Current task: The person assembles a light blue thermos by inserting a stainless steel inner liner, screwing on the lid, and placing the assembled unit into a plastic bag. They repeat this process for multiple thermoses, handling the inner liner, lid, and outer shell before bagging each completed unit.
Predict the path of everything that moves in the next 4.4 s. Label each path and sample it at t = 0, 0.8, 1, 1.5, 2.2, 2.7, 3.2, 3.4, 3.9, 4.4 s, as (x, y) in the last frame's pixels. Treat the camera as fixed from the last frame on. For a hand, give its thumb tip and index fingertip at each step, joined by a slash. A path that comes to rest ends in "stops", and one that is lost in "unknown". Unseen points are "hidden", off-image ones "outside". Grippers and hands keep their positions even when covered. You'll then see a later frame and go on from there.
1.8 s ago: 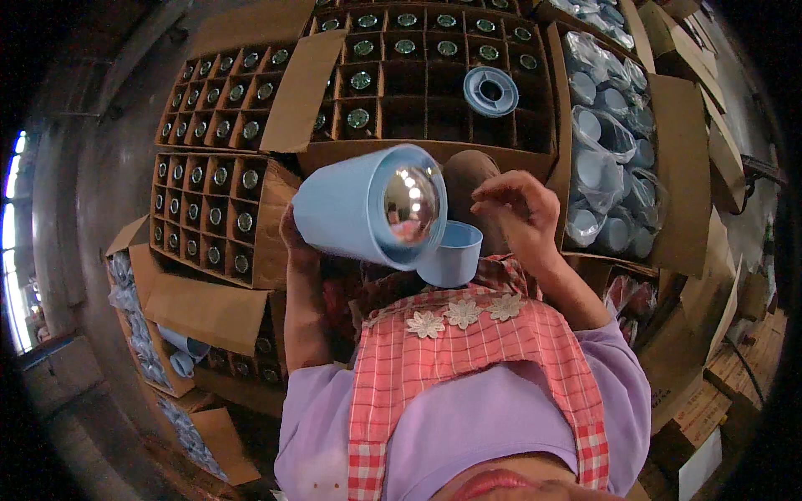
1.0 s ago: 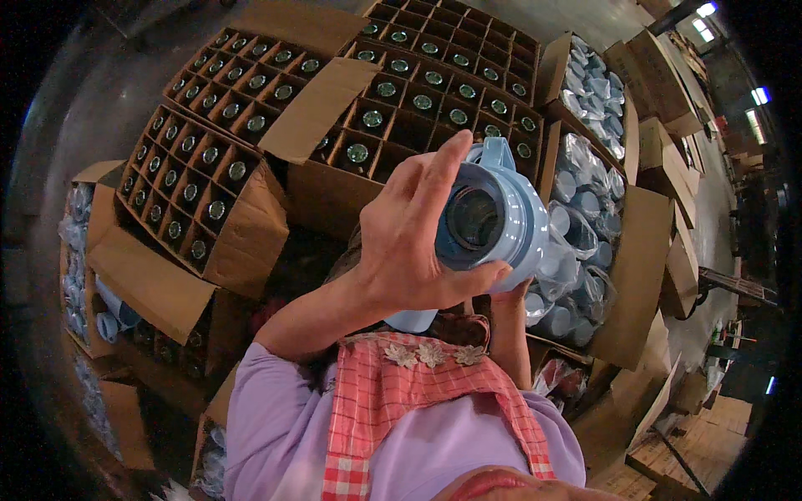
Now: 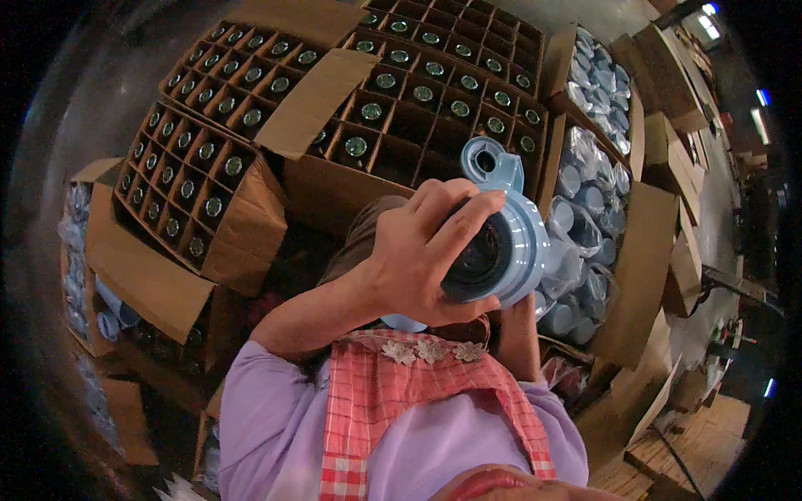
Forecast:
light blue thermos body with silver liner: (501, 247) (359, 190) (350, 190) (369, 196) (399, 202) (406, 199) (408, 216) (398, 225) (409, 157) (434, 172)
light blue threaded cap with black center: (484, 160) (509, 154) (508, 157) (613, 159) (645, 212) (678, 223) (632, 210) (584, 194) (504, 250) (516, 262)
left hand: (489, 288)/(493, 189) (314, 193)/(318, 179) (310, 193)/(316, 181) (326, 192)/(335, 178) (351, 197)/(368, 182) (359, 193)/(377, 179) (343, 190)/(362, 177) (335, 194)/(352, 183) (379, 177)/(409, 169) (401, 189)/(427, 190)

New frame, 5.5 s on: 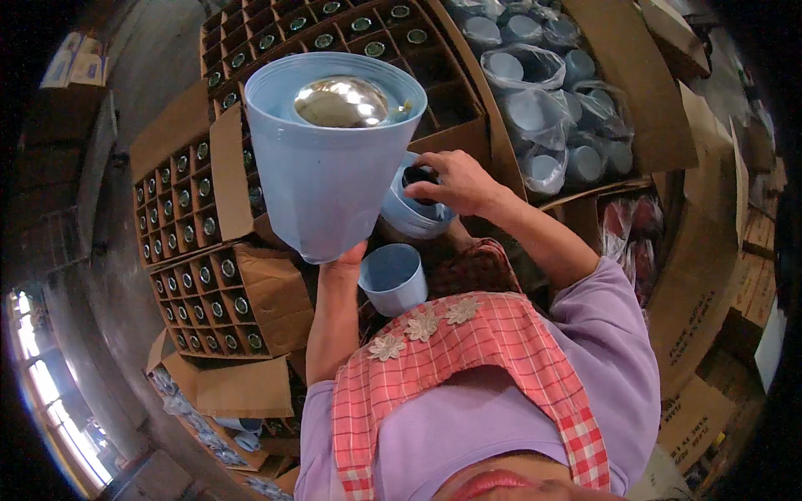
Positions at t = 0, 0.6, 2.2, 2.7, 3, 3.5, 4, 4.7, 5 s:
light blue thermos body with silver liner: (328, 157) (335, 161) (291, 176) (335, 179) (343, 189) (355, 187) (364, 185) (373, 195) (375, 194)
light blue threaded cap with black center: (417, 198) (418, 207) (490, 279) (513, 120) (427, 114) (419, 127) (427, 138) (446, 103) (442, 97)
left hand: (322, 207)/(335, 189) (318, 211)/(331, 194) (285, 216)/(304, 190) (282, 219)/(301, 195) (281, 220)/(298, 197) (291, 218)/(307, 198) (303, 217)/(318, 199) (289, 232)/(286, 217) (294, 241)/(281, 225)
right hand: (412, 198)/(413, 166) (421, 204)/(412, 166) (540, 284)/(496, 260) (552, 186)/(536, 107) (474, 198)/(459, 119) (469, 221)/(448, 137) (477, 241)/(449, 155) (448, 100)/(438, 106) (450, 87)/(430, 101)

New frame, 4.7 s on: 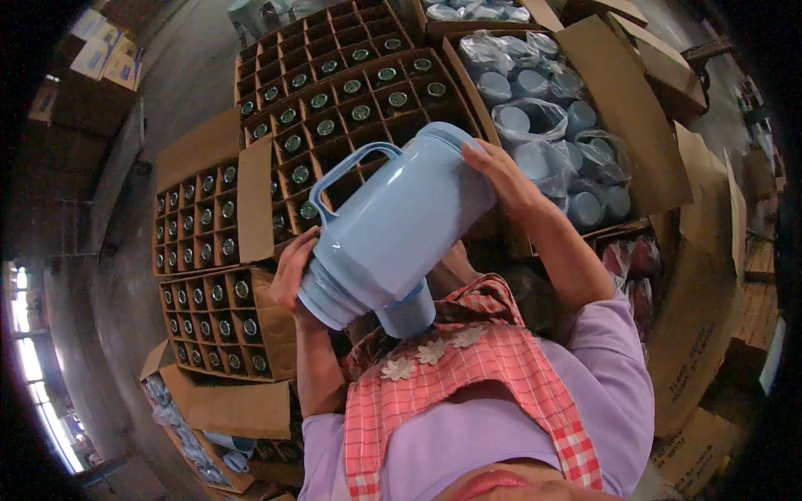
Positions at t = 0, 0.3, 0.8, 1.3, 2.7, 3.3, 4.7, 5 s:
light blue thermos body with silver liner: (395, 225) (399, 223) (379, 228) (388, 228) (372, 220) (357, 224) (385, 286) (385, 286)
light blue threaded cap with black center: (460, 150) (457, 145) (463, 179) (464, 153) (417, 153) (411, 144) (334, 169) (319, 157)
left hand: (317, 252)/(315, 238) (323, 258)/(313, 242) (317, 254)/(327, 244) (311, 258)/(309, 245) (338, 257)/(353, 250) (346, 262)/(355, 251) (291, 196)/(310, 172) (315, 177)/(311, 168)
right hand: (462, 147)/(453, 153) (464, 137)/(447, 148) (494, 255)/(472, 190) (491, 192)/(472, 170) (433, 162)/(414, 142) (461, 165)/(442, 139) (379, 128)/(363, 138) (345, 176)/(348, 126)

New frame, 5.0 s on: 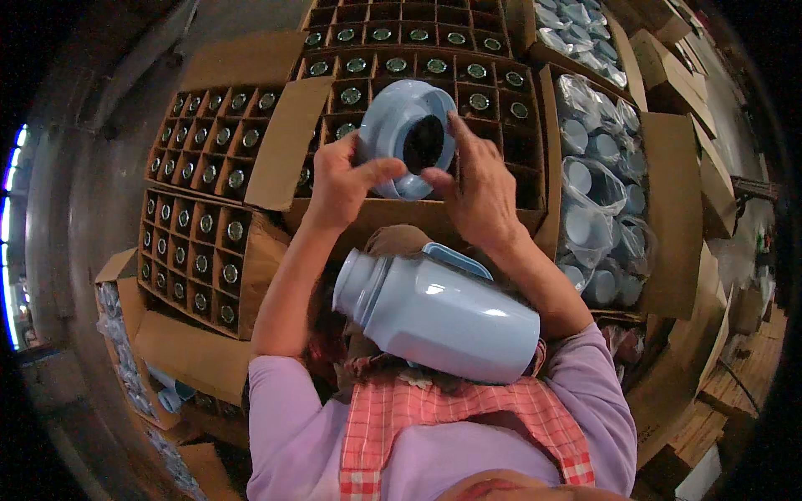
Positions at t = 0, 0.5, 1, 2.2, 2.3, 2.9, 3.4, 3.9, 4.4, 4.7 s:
light blue threaded cap with black center: (409, 139) (416, 139) (411, 139) (413, 134) (430, 139) (417, 139) (420, 147) (452, 148) (447, 170) (461, 191)
left hand: (399, 162)/(390, 146) (422, 202)/(396, 164) (408, 187)/(394, 168) (421, 205)/(391, 153) (420, 203)/(403, 150) (416, 194)/(390, 148) (412, 168)/(397, 142) (385, 178)/(401, 122) (450, 191)/(438, 104) (388, 162)/(403, 144)
right hand: (429, 174)/(456, 120) (420, 180)/(448, 128) (427, 187)/(444, 115) (440, 160)/(447, 126) (427, 169)/(437, 124) (426, 184)/(457, 121) (436, 192)/(447, 129) (498, 143)/(454, 130) (481, 171)/(453, 139) (450, 200)/(432, 163)

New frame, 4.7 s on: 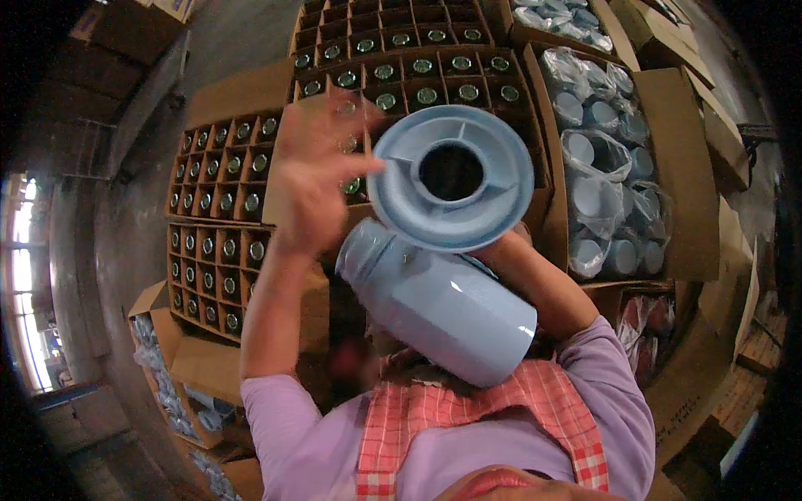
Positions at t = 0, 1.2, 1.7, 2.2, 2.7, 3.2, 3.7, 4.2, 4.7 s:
light blue thermos body with silver liner: (441, 307) (441, 307) (441, 307) (419, 273) (374, 230) (378, 234) (375, 236) (388, 236) (401, 236)
light blue threaded cap with black center: (451, 177) (455, 195) (475, 159) (535, 148) (547, 262) (516, 255) (516, 281) (516, 266) (522, 188)
left hand: (364, 157)/(379, 141) (448, 124)/(454, 119) (362, 207)/(385, 154) (329, 277)/(352, 244) (309, 273)/(323, 245) (313, 277)/(327, 252) (311, 281)/(323, 257) (315, 292)/(322, 265) (329, 289)/(331, 261)
right hand: (439, 186)/(421, 155) (445, 212)/(436, 177) (464, 182)/(456, 169) (549, 167)/(534, 144) (567, 279)/(572, 245) (518, 275)/(528, 245) (559, 271)/(566, 246) (520, 311)/(528, 271) (530, 271)/(540, 201)

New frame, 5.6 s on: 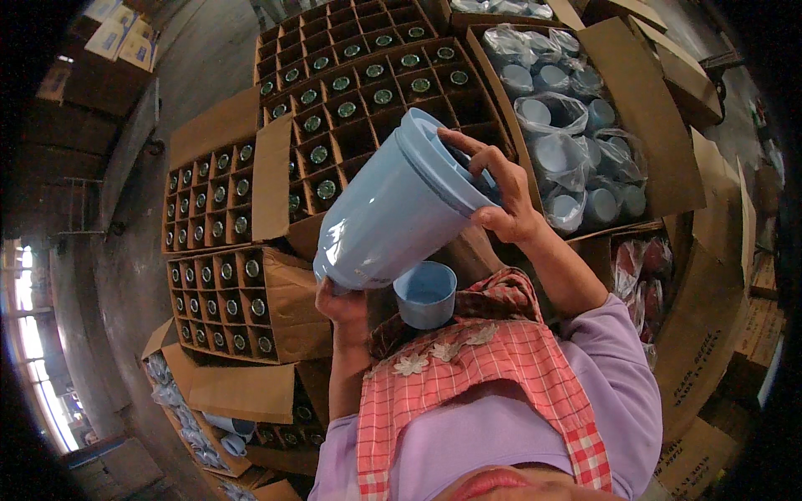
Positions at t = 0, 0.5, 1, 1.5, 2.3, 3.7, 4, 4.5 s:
light blue thermos body with silver liner: (388, 215) (398, 211) (432, 173) (445, 226) (412, 257) stops
light blue threaded cap with black center: (449, 165) (462, 166) (497, 96) (458, 141) (376, 147) (341, 124) (346, 121) (343, 132)
left hand: (323, 276)/(334, 248) (327, 274)/(336, 247) (363, 255)/(343, 214) (418, 309)/(391, 241) (339, 139)/(348, 123) (323, 119)/(322, 116) (341, 119)/(332, 115) (320, 119)/(326, 121)
right hand: (480, 223)/(475, 175) (486, 219)/(489, 177) (524, 137)/(516, 112) (496, 163)/(478, 140) (405, 93)/(399, 102) (358, 150)/(357, 96) (357, 140)/(359, 133) (363, 149)/(352, 111)

